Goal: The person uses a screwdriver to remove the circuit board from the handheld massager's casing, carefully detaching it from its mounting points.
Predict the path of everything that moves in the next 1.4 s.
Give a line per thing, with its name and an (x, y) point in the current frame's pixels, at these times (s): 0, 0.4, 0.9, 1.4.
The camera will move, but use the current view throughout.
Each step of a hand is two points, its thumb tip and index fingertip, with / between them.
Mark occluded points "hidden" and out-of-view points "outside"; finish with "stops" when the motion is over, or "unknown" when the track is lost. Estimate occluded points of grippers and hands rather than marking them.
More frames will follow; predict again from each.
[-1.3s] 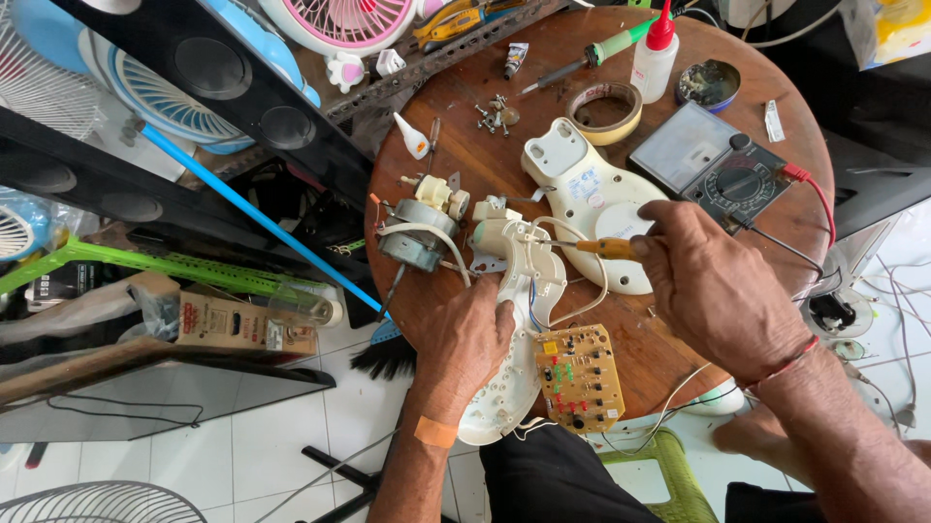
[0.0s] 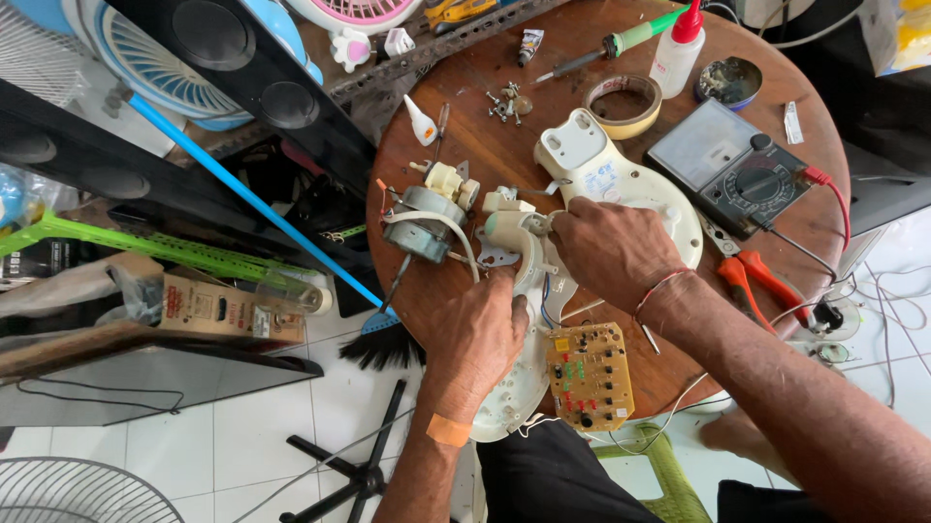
yellow-handled screwdriver: (643, 330) (639, 325) (789, 392) (669, 325)
right hand: (562, 238)/(577, 244) (563, 241)/(577, 240) (689, 318)/(695, 313) (594, 252)/(593, 233)

